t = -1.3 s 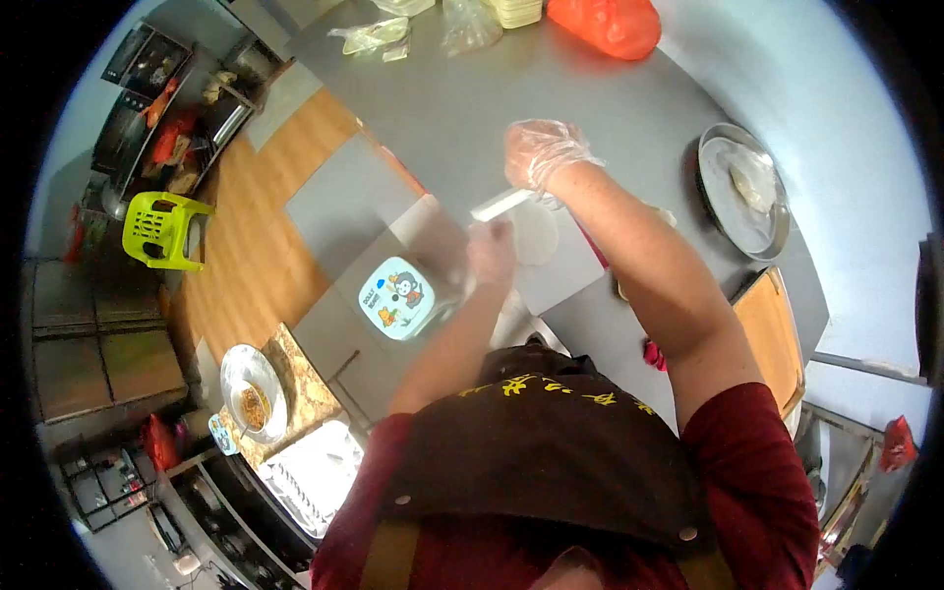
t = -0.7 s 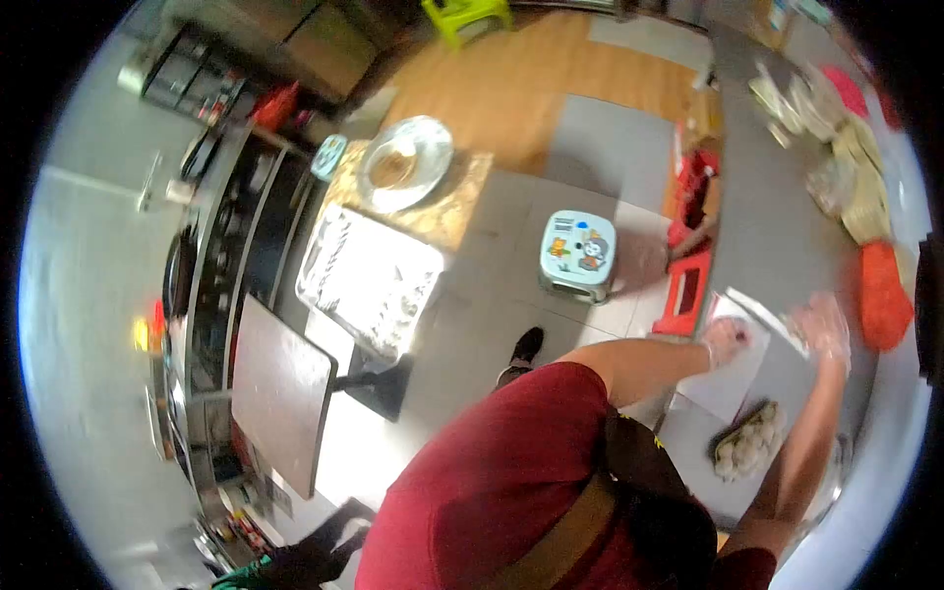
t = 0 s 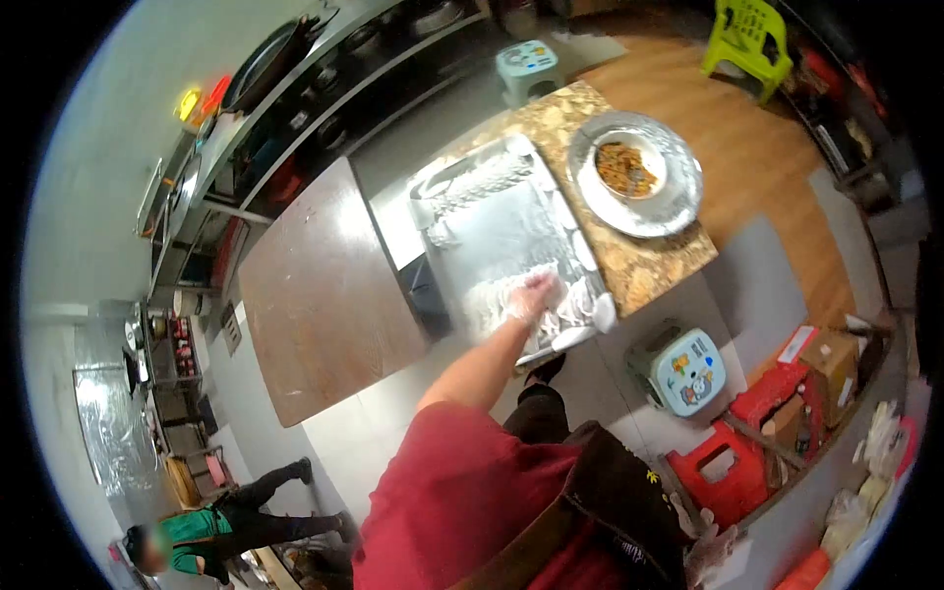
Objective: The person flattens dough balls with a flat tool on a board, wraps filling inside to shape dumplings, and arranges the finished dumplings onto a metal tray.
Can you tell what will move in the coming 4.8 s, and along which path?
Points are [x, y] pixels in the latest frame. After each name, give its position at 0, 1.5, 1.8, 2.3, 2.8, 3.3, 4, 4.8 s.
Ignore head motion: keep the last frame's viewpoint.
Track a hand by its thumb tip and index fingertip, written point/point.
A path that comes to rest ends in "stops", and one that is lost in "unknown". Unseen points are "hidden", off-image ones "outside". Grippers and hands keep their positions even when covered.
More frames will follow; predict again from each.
cleaver with wooden handle: hidden hidden [701, 585] [701, 585] [701, 585] [737, 584] [706, 574] [708, 572]
white dough piece: hidden hidden hidden hidden outside [718, 584] hidden hidden
left hand: [555, 281]/[553, 278] [605, 309]/[597, 314] [657, 440]/[660, 436] [693, 548]/[696, 542] outside [705, 571]/[711, 561] [709, 585]/[720, 583] [730, 578]/[746, 575]
right hand: [713, 527]/[733, 526] [656, 512]/[655, 518] outside outside outside outside [699, 587]/outside [692, 579]/[689, 585]

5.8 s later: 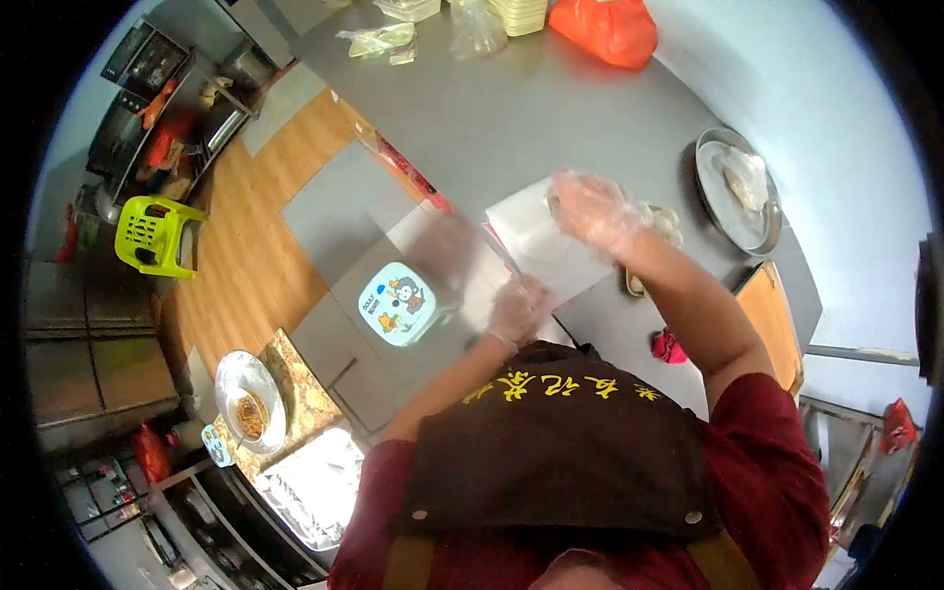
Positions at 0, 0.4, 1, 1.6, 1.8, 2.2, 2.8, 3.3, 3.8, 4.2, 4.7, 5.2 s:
cleaver with wooden handle: [543, 211] [517, 205] [550, 246] [558, 258] [551, 262] [559, 227] [523, 204] [526, 203] [519, 209] hidden hidden hidden
white dough piece: [540, 240] hidden hidden hidden hidden hidden [528, 235] [530, 222] [524, 237] [374, 459] [317, 546] hidden
left hand: [548, 319]/[548, 296] [533, 254]/[510, 218] [507, 261]/[509, 237] [576, 254]/[577, 229] [545, 286]/[549, 271] [563, 318]/[569, 298] [509, 231]/[492, 231] [531, 224]/[516, 226] [544, 238]/[541, 235] [375, 430]/[379, 426] [320, 535]/[322, 532] [359, 537]/[360, 539]
right hand: [563, 205]/[569, 197] [531, 165]/[536, 164] [560, 281]/[558, 266] [566, 288]/[568, 280] [567, 289]/[571, 276] [574, 244]/[591, 230] [553, 162]/[548, 159] [547, 163]/[544, 165] [539, 173]/[548, 153] [560, 285]/[566, 252] [402, 400]/[392, 374] [398, 422]/[383, 406]

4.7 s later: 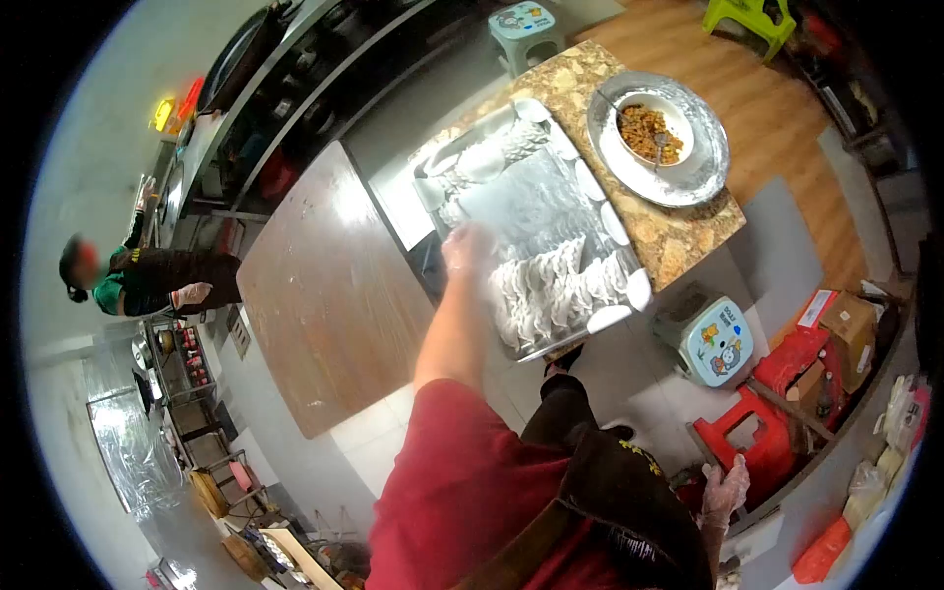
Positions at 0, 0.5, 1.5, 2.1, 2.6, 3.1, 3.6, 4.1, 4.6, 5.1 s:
cleaver with wooden handle: hidden hidden [733, 563] [733, 563] [733, 563] [733, 563] [733, 563] [765, 566] [742, 557] [739, 543]
white dough piece: hidden hidden hidden outside [732, 569] [727, 576] [738, 561] [740, 544] hidden hidden
left hand: [476, 224]/[477, 223] [441, 245]/[432, 240] [720, 517]/[724, 508] outside [734, 578]/[742, 571] [724, 589]/[729, 578] [732, 572]/[739, 561] [736, 550]/[747, 539] [767, 543]/[777, 538] [743, 558]/[752, 560]
right hand: [719, 466]/[741, 459] [705, 464]/[720, 447] [692, 586]/[702, 588] outside/[707, 587] [719, 575]/[721, 574] [732, 567]/[736, 563] outside [760, 581]/[768, 574] [729, 569]/[732, 569] [723, 552]/[723, 548]

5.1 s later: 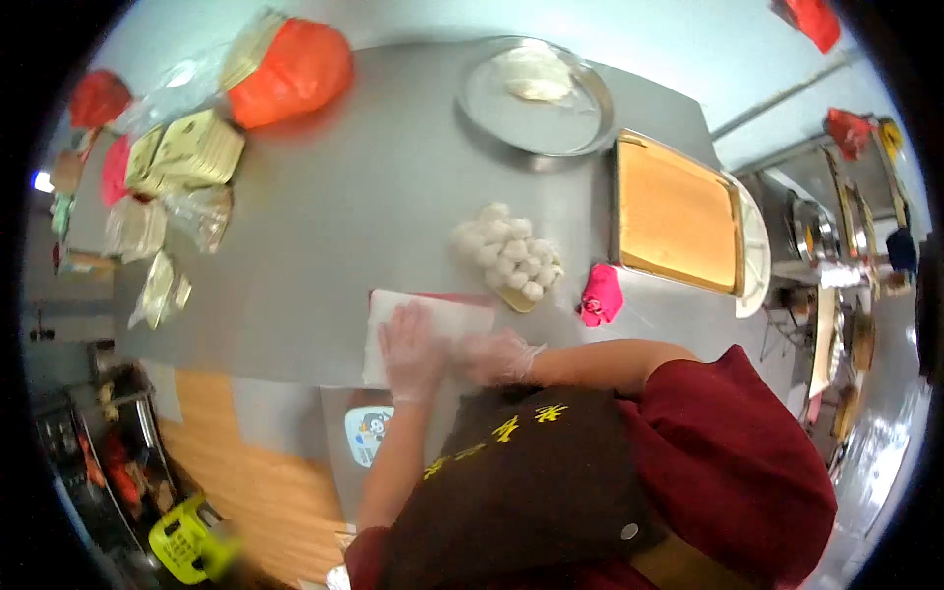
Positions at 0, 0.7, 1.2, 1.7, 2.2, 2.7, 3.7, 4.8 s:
cleaver with wooden handle: [440, 355] [435, 355] [437, 354] [440, 367] [424, 354] [364, 380] [371, 395] hidden
white dough piece: hidden hidden hidden hidden hidden [406, 354] [384, 354] [502, 558]
left hand: [440, 338]/[423, 309] [430, 336]/[412, 311] [423, 329]/[404, 307] [482, 395]/[477, 388] [496, 390]/[478, 376] [427, 386]/[403, 382] [396, 348]/[388, 353] [503, 554]/[503, 552]
right hand: [471, 370]/[466, 357] [470, 369]/[465, 357] [466, 368]/[467, 355] [464, 401]/[458, 359] [449, 370]/[451, 345] [364, 342]/[358, 331] [351, 355]/[354, 349] [438, 475]/[409, 458]

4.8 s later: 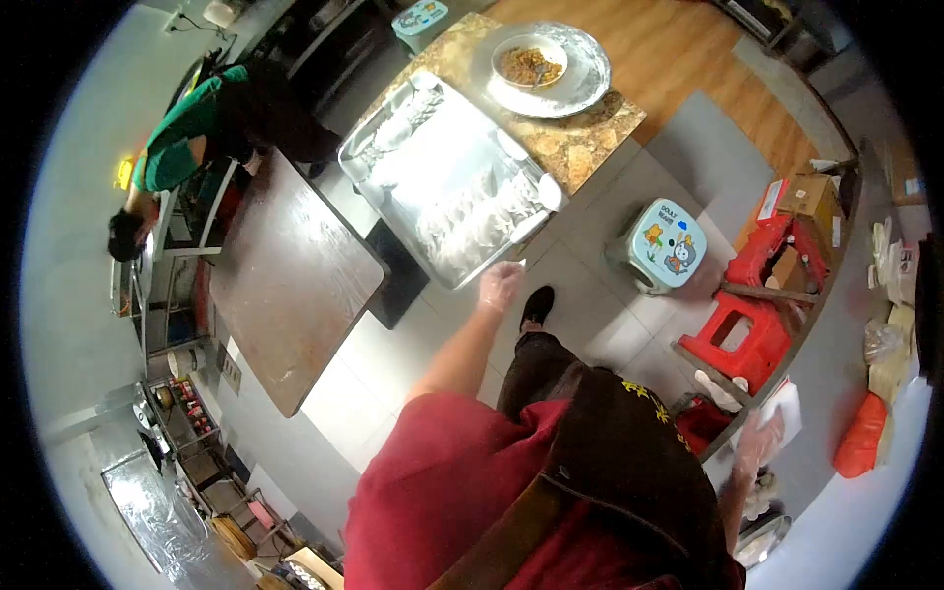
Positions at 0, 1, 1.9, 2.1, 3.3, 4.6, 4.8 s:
white dough piece: hidden hidden [740, 499] [768, 479] hidden hidden hidden
left hand: [524, 274]/[521, 273] [546, 253]/[547, 254] [758, 478]/[764, 473] [770, 487]/[779, 482] [774, 451]/[784, 452] [783, 446]/[790, 442] [757, 447]/[762, 437]
right hand: [759, 408]/[780, 404] [718, 491]/[725, 490] [742, 505]/[740, 501] [762, 489]/[762, 483] [750, 454]/[748, 452] stops

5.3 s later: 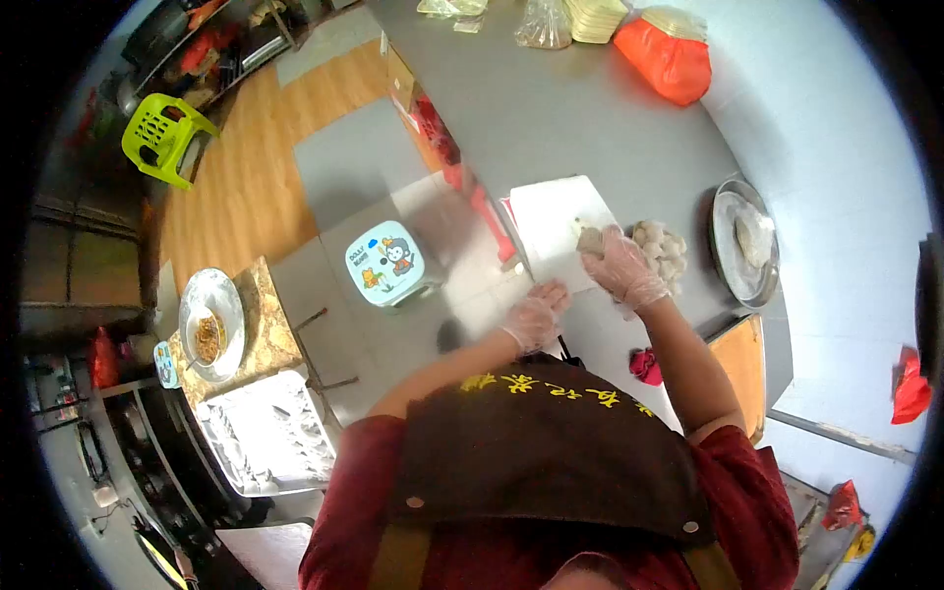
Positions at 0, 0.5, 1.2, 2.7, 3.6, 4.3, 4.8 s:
cleaver with wooden handle: [578, 230] [556, 179] [549, 181] hidden [584, 267] stops
white dough piece: hidden [557, 220] [538, 199] [366, 465] hidden hidden hidden
left hand: [562, 328]/[568, 294] [535, 230]/[538, 226] [536, 204]/[545, 204] [370, 465]/[372, 462] [329, 467]/[327, 461] [433, 369]/[431, 355] [501, 317]/[501, 296]
right hand: [589, 257]/[606, 241] [592, 151]/[593, 151] [588, 153]/[595, 153] [580, 296]/[593, 261] [562, 365]/[570, 354] [654, 308]/[663, 298] [652, 243]/[658, 233]

